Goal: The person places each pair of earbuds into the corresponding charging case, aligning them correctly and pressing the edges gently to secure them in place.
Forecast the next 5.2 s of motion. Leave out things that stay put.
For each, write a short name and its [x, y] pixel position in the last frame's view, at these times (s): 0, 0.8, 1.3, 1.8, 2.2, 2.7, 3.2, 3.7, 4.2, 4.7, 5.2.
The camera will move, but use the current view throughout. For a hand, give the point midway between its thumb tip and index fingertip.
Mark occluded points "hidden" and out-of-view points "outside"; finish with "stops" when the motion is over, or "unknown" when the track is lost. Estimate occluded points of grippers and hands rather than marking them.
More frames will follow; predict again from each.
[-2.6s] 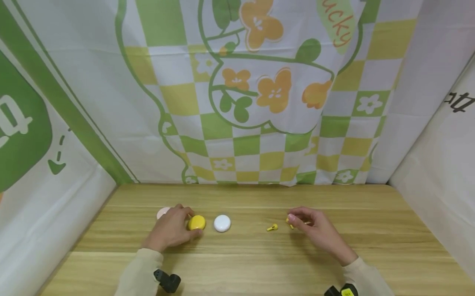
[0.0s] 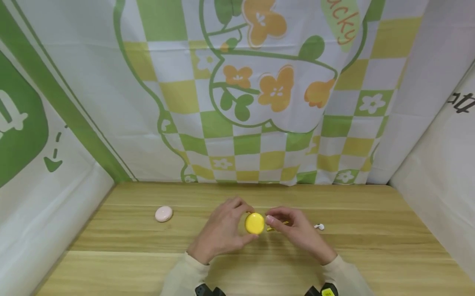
yellow charging case: [255, 223] [260, 227] [261, 223] [264, 215] [263, 214] [262, 216] stops
left hand: [249, 223] [256, 227] [252, 222] [250, 217] [253, 218] [251, 217] [249, 217] [250, 219] [251, 215] stops

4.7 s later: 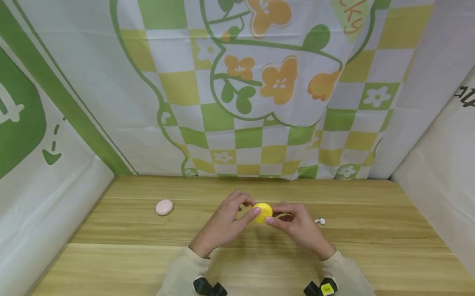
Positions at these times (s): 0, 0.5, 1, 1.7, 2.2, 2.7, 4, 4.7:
yellow charging case: [263, 213] [263, 212] [265, 208] [267, 213] [268, 213] [250, 195] [230, 180] [232, 181]
left hand: [253, 207] [253, 207] [256, 210] [257, 214] [256, 214] [239, 201] [221, 186] [224, 188]
right hand: [257, 214] [258, 214] [260, 210] [265, 208] [266, 205] [273, 199] [269, 218] [267, 220]

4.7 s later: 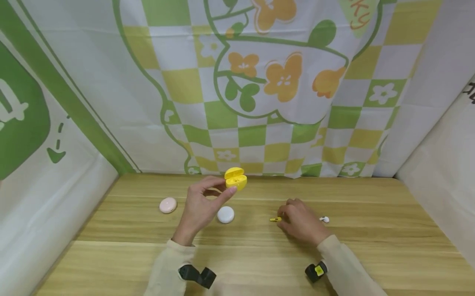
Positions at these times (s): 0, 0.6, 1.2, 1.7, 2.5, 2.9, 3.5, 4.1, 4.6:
yellow charging case: [236, 179] [240, 182] [252, 193] [256, 197] [264, 207] stops
yellow earbud: [276, 220] [277, 213] [281, 202] [282, 200] [278, 203] [275, 206] [273, 208] [272, 205] [271, 204]
left hand: [228, 186] [231, 188] [243, 198] [247, 202] [255, 210] [257, 213] stops
right hand: [271, 218] [270, 213] [275, 204] [275, 202] [271, 204] [267, 207] [266, 206] stops

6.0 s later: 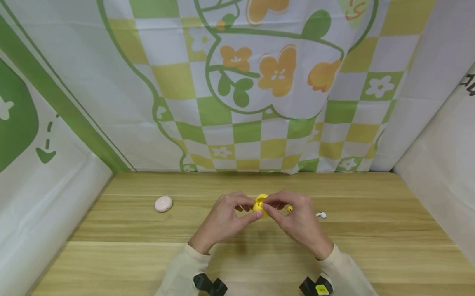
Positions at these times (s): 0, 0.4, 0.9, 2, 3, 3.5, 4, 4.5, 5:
yellow charging case: [260, 206] [260, 206] [254, 197] [251, 189] [252, 190] [252, 190] [254, 192] [260, 196] [262, 197]
yellow earbud: [289, 209] [289, 209] [289, 209] [289, 209] [290, 206] [284, 201] [285, 190] [276, 192] [273, 193]
left hand: [255, 209] [255, 208] [245, 199] [241, 193] [242, 194] [242, 194] [244, 196] [251, 201] [253, 201]
right hand: [256, 204] [255, 204] [277, 191] [282, 210] [279, 206] [279, 197] [280, 187] [273, 190] [268, 192]

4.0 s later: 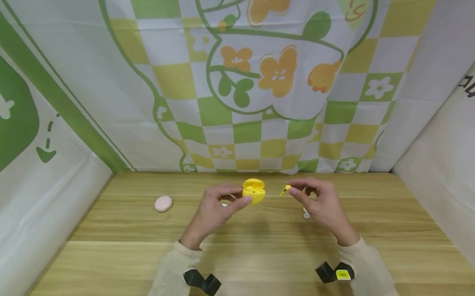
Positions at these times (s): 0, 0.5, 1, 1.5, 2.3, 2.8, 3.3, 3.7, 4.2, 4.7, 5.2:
yellow charging case: [254, 192] [260, 196] [262, 197] [262, 197] [261, 199] [261, 198] [260, 195] [263, 198] [265, 202] [262, 201] [261, 199]
yellow earbud: [249, 190] [257, 195] [258, 197] [259, 197] [259, 197] [259, 196] [256, 192] [259, 195] [262, 199] hidden hidden
yellow earbud: [285, 190] [277, 192] [273, 193] [268, 197] [266, 199] [265, 197] [265, 193] [268, 197] [270, 201] hidden hidden
left hand: [244, 196] [251, 200] [253, 201] [254, 201] [254, 202] [253, 199] [250, 196] [252, 199] [255, 203] [254, 200] [253, 199]
right hand: [280, 187] [273, 190] [268, 191] [265, 196] [262, 199] [262, 198] [268, 192] [269, 190] [266, 195] [262, 197] [259, 198]

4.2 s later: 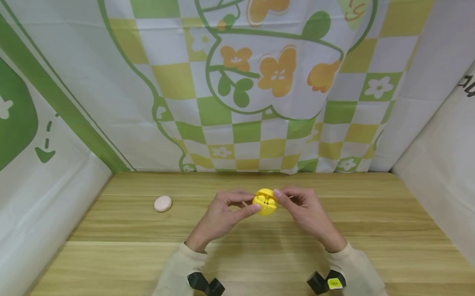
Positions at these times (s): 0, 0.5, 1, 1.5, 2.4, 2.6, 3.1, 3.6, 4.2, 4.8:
yellow charging case: [265, 202] [262, 201] [261, 199] [263, 198] [225, 187] [204, 187] [193, 200] stops
left hand: [254, 203] [253, 200] [253, 199] [256, 198] [221, 187] [202, 186] [190, 198] [190, 200] [216, 200] [219, 210]
right hand: [266, 195] [261, 197] [259, 198] [260, 196] [262, 198] [261, 199] [260, 203] [259, 206] [268, 204] [271, 204]

